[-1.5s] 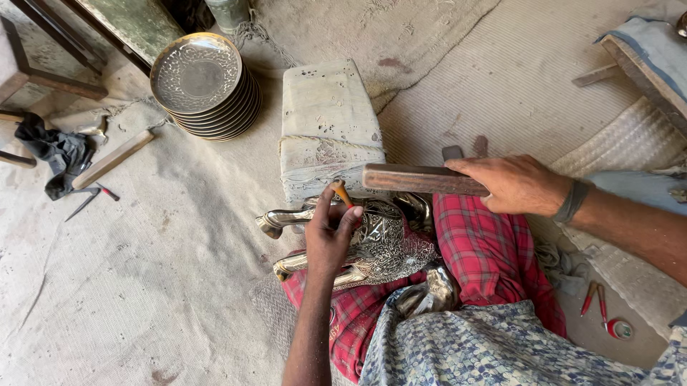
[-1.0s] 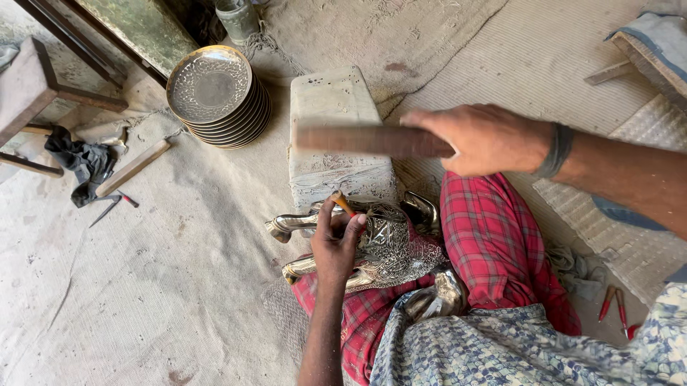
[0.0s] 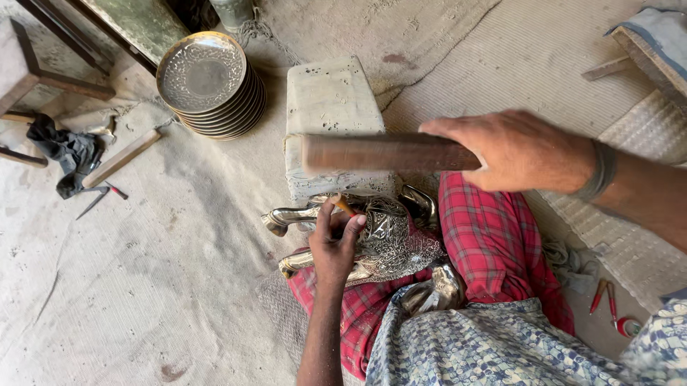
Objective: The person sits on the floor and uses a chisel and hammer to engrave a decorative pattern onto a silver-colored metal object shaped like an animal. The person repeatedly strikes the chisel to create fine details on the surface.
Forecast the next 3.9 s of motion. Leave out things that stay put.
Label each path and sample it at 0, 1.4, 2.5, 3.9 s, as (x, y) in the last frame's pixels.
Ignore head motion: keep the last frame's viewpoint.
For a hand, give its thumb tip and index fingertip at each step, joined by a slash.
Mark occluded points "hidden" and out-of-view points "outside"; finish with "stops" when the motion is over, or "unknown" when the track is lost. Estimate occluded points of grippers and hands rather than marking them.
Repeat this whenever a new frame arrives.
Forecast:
long wooden striking stick: (435, 152) (460, 208) (468, 158) (450, 170)
left hand: (363, 219)/(339, 196) (359, 210)/(345, 177) (366, 218)/(350, 188) (369, 222)/(360, 209)
right hand: (464, 183)/(424, 127) (482, 230)/(468, 186) (473, 163)/(434, 131) (466, 172)/(426, 142)

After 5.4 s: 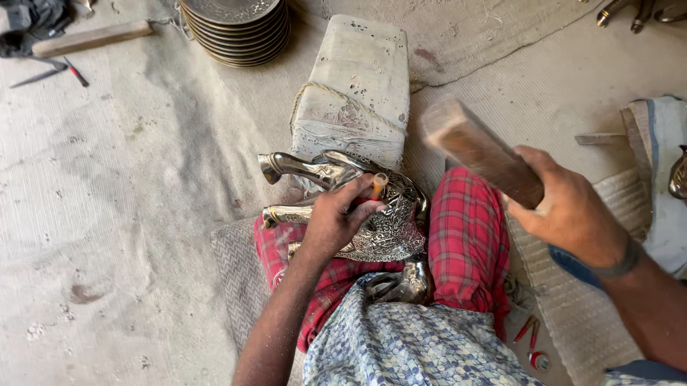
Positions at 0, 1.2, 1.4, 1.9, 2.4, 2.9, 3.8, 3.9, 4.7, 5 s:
long wooden striking stick: (505, 172) (407, 192) (408, 200) (485, 195) (441, 235) (506, 225) (497, 186) (509, 194) (547, 214) (509, 228)
small orange and red chisel: (377, 190) hidden hidden hidden (345, 227) (349, 224) hidden hidden hidden (354, 229)
left hand: (383, 208)/(374, 177) (356, 216)/(355, 216) (352, 220)/(349, 214) (362, 220)/(359, 215) (359, 224)/(343, 218) (351, 222)/(348, 213) (370, 216)/(363, 210) (366, 221)/(362, 215) (357, 236)/(361, 225) (364, 233)/(355, 227)
right hand: (498, 202)/(511, 147) (431, 186)/(375, 157) (410, 195)/(361, 170) (441, 184)/(409, 162) (445, 221)/(395, 211) (462, 222)/(453, 198) (498, 172)/(478, 157) (503, 186)/(470, 166) (481, 208)/(452, 187) (502, 212)/(462, 196)

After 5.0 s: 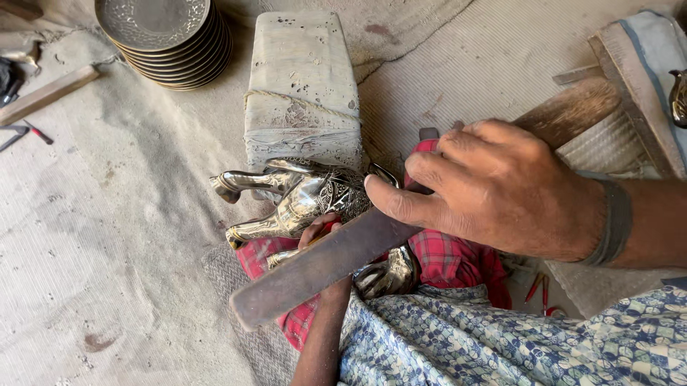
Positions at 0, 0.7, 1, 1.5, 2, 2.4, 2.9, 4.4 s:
long wooden striking stick: (432, 204) (461, 161) (423, 222) (443, 216) (430, 226) (423, 224) (424, 223) (412, 217)
small orange and red chisel: (330, 225) (290, 236) (299, 179) (372, 179) (368, 189) (365, 188) (365, 190) (364, 198)
left hand: (340, 227)/(331, 223) (300, 230)/(284, 231) (311, 190)/(291, 164) (372, 193)/(384, 165) (367, 194)/(381, 175) (361, 199)/(377, 180) (359, 203)/(374, 184) (358, 209)/(373, 189)
right hand: (425, 188)/(378, 183) (455, 155)/(442, 141) (424, 248)/(438, 212) (452, 280)/(442, 237) (454, 273)/(451, 239) (430, 272)/(426, 251) (426, 274)/(421, 254) (431, 264)/(426, 237)

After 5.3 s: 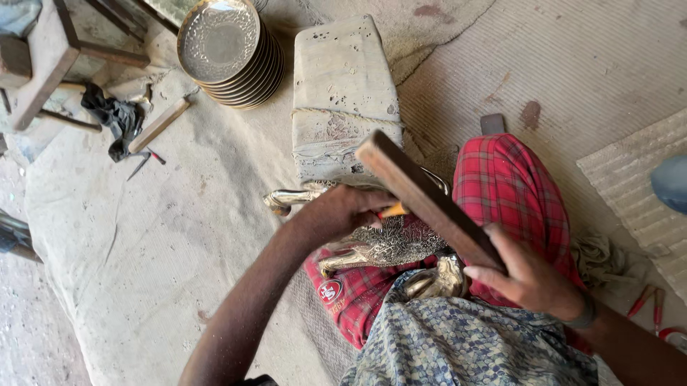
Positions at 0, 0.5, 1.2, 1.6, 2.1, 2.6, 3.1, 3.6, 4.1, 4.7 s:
long wooden striking stick: (445, 218) (462, 169) (427, 138) (421, 133) (422, 147) (423, 141) (425, 151) (428, 146) (444, 162) (412, 213)
small orange and red chisel: (389, 212) (348, 171) (343, 183) (345, 179) (346, 177) (352, 177) (352, 182) (355, 183) (362, 189) (276, 200)
engraved silver animal figurine: (381, 229) (381, 229) (381, 229) (381, 229) (381, 229) (381, 229) (381, 229) (381, 229) (381, 229) (381, 208)
left hand: (385, 215)/(401, 194) (360, 184)/(341, 152) (351, 193)/(334, 162) (355, 194)/(341, 163) (356, 195)/(343, 160) (359, 196)/(354, 161) (360, 201)/(353, 163) (361, 203)/(354, 166) (367, 206)/(366, 174) (281, 202)/(277, 192)
right hand: (464, 267)/(464, 242) (485, 201)/(479, 154) (478, 153)/(441, 102) (470, 162)/(440, 110) (470, 162)/(440, 122) (466, 179)/(442, 133) (470, 182)/(444, 137) (471, 183)/(446, 135) (479, 193)/(466, 146) (437, 263)/(430, 217)

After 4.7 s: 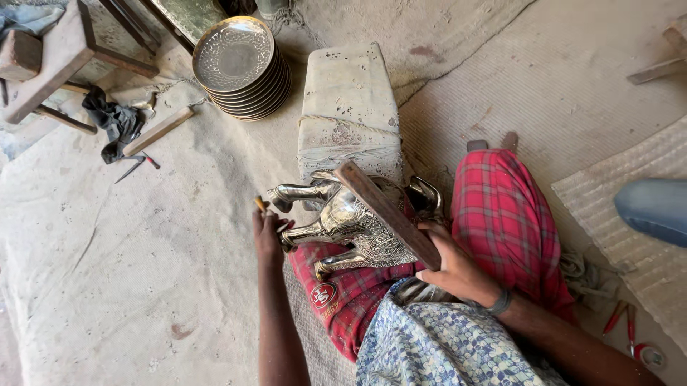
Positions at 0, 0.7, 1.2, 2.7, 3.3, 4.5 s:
long wooden striking stick: (399, 225) (412, 215) (492, 180) (456, 135) (470, 145) (506, 141)
small orange and red chisel: (264, 208) (274, 219) (360, 215) (377, 203) (381, 206) (382, 206)
engraved silver animal figurine: (367, 223) (378, 219) (381, 224) stops
left hand: (269, 210)/(267, 200) (279, 224)/(274, 214) (375, 225)/(357, 206) (387, 213)/(376, 189) (390, 217)/(382, 194) (387, 215)/(379, 186)
right hand: (419, 273)/(416, 230) (417, 272)/(416, 226) (477, 244)/(484, 201) (482, 151)/(452, 112) (503, 152)/(459, 123) (521, 154)/(476, 119)

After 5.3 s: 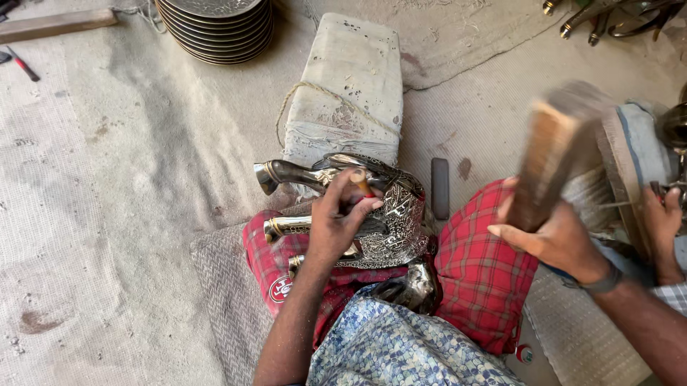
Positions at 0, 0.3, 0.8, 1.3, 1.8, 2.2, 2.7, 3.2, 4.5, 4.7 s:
long wooden striking stick: (542, 182) (480, 185) (447, 161) (443, 147) (447, 130) (447, 155) (459, 138) (454, 143) (471, 135) (486, 123)
small orange and red chisel: (365, 188) (369, 193) (367, 194) (367, 190) (370, 193) (369, 198) (372, 194) (376, 190) stops
left hand: (374, 200)/(358, 168) (375, 206)/(361, 167) (373, 205)/(362, 177) (376, 207)/(366, 186) (376, 210)/(366, 183) (376, 211)/(366, 183) (377, 211)/(370, 180) (379, 211)/(374, 186) (380, 210)/(377, 175) (381, 211)/(379, 177)
right hand: (497, 229)/(502, 193) (508, 215)/(506, 169) (491, 183)/(449, 126) (488, 166)/(448, 124) (483, 175)/(453, 123) (485, 179)/(456, 131) (477, 182)/(462, 125) (493, 185)/(466, 131) (483, 187)/(469, 137) (496, 183)/(484, 131)

